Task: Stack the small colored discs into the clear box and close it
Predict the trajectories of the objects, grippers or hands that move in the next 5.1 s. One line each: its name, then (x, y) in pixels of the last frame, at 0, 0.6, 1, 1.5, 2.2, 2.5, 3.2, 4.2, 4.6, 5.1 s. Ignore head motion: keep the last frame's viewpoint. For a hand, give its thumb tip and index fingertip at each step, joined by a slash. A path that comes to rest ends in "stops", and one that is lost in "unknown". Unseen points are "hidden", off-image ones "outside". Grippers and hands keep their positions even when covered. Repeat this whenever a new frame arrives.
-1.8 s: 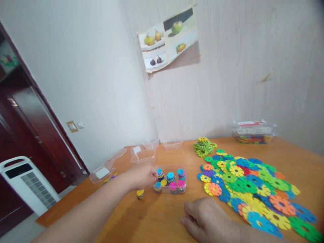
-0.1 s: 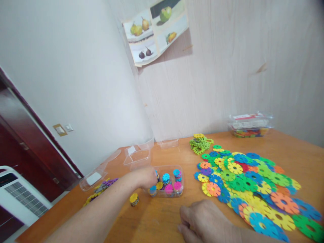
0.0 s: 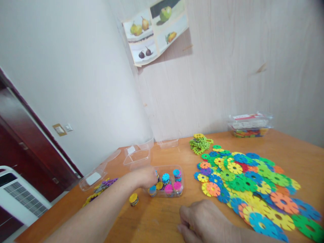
small yellow disc: (133, 198) (133, 198) (133, 198) (133, 198) (133, 198) (132, 197) (157, 180) (160, 185) stops
left hand: (153, 183)/(151, 188) (155, 186)/(157, 191) (156, 189)/(160, 196) (146, 178)/(148, 179) (135, 202)/(136, 198) (131, 202)/(134, 196) (155, 185)/(158, 179) (134, 195)/(136, 190) (137, 200)/(138, 197) (136, 193)/(138, 193)

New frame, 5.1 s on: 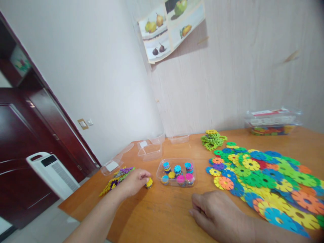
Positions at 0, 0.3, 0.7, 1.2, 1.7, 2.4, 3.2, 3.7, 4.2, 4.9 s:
small yellow disc: (149, 182) (149, 181) (150, 180) (148, 176) (166, 169) (172, 174) (172, 174) (172, 174) (172, 174) hidden
small yellow disc: hidden hidden hidden (150, 184) (150, 184) (150, 184) (150, 181) (150, 174) (168, 170) (172, 174)
left hand: (150, 180)/(152, 180) (150, 180)/(151, 178) (151, 180)/(151, 175) (149, 179)/(150, 176) (166, 172)/(169, 166) (166, 169)/(168, 165) (151, 186)/(151, 182) (151, 177)/(152, 174) (169, 173)/(170, 167) (164, 172)/(170, 178)

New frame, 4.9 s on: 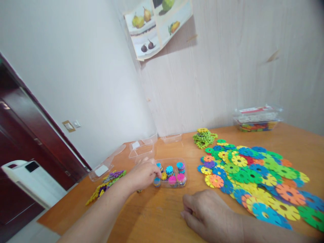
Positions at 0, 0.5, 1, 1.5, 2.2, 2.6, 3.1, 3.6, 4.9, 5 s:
small dark blue disc: (139, 187) (139, 187) (139, 187) (138, 180) (161, 171) (163, 174) (163, 174) (163, 174) hidden hidden
small brown disc: hidden hidden hidden (139, 187) (139, 187) (139, 187) (140, 184) (152, 169) (163, 174) (163, 174)
small yellow disc: hidden hidden hidden hidden hidden hidden hidden (140, 188) (139, 182) (139, 176)
left hand: (155, 175)/(162, 180) (152, 174)/(157, 178) (140, 188)/(141, 183) (139, 185)/(140, 182) (161, 176)/(165, 169) (151, 169)/(153, 167) (142, 189)/(141, 186) (153, 173)/(155, 169) (139, 186)/(140, 182) (140, 180)/(142, 175)

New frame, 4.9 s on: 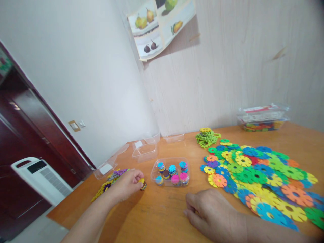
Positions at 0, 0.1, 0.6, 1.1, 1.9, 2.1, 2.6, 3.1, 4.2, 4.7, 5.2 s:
small yellow disc: (142, 180) (143, 174) (166, 173) stops
small brown disc: hidden (143, 184) (143, 184) (143, 184) (143, 184) (143, 184) (143, 184) (141, 178) (156, 173) (159, 178) (159, 179)
left hand: (142, 184)/(144, 180) (143, 178)/(145, 173) (163, 173)/(166, 165) (148, 171)/(153, 172) (162, 171)/(163, 176) (161, 170)/(164, 173) (144, 183)/(146, 180) (143, 182)/(145, 180) (155, 170)/(157, 173) (164, 169)/(163, 174) (148, 167)/(148, 170)

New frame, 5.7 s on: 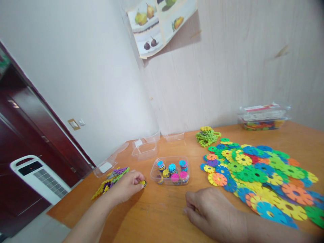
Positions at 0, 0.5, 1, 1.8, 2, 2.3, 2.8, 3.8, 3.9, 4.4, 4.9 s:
small yellow disc: (142, 182) (142, 173) (158, 171) (159, 178) (159, 178) (159, 178) (159, 178) hidden hidden hidden hidden
small black disc: hidden (143, 184) (143, 184) (143, 184) (142, 182) (145, 171) (159, 171) (159, 176) (160, 175) (158, 177) (158, 177)
left hand: (144, 186)/(144, 183) (144, 177)/(145, 172) (158, 174)/(160, 172) (143, 187)/(144, 183) (143, 188)/(144, 184) (146, 177)/(147, 172) (157, 175)/(160, 172) (158, 172)/(163, 173) (158, 171)/(163, 173) (161, 170)/(164, 170) (144, 186)/(145, 180)

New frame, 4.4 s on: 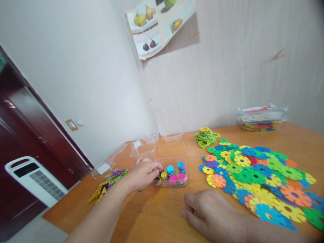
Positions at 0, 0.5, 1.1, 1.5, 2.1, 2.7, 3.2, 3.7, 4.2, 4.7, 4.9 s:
small yellow disc: hidden (142, 184) (142, 170) (160, 170) (164, 174) (164, 174) (164, 174) hidden hidden hidden hidden
small dark blue disc: hidden hidden (141, 186) (141, 186) (141, 186) (141, 185) (140, 176) (164, 173) stops
small brown disc: hidden hidden hidden hidden hidden hidden (141, 187) (141, 186) (141, 185) (144, 171) (154, 169)
left hand: (159, 171)/(163, 171) (142, 187)/(143, 182) (144, 175)/(145, 170) (159, 173)/(162, 166) (149, 170)/(151, 168) (142, 188)/(142, 183) (142, 180)/(143, 176) (162, 174)/(163, 169) (143, 188)/(144, 183) (146, 176)/(147, 173) (154, 174)/(158, 170)

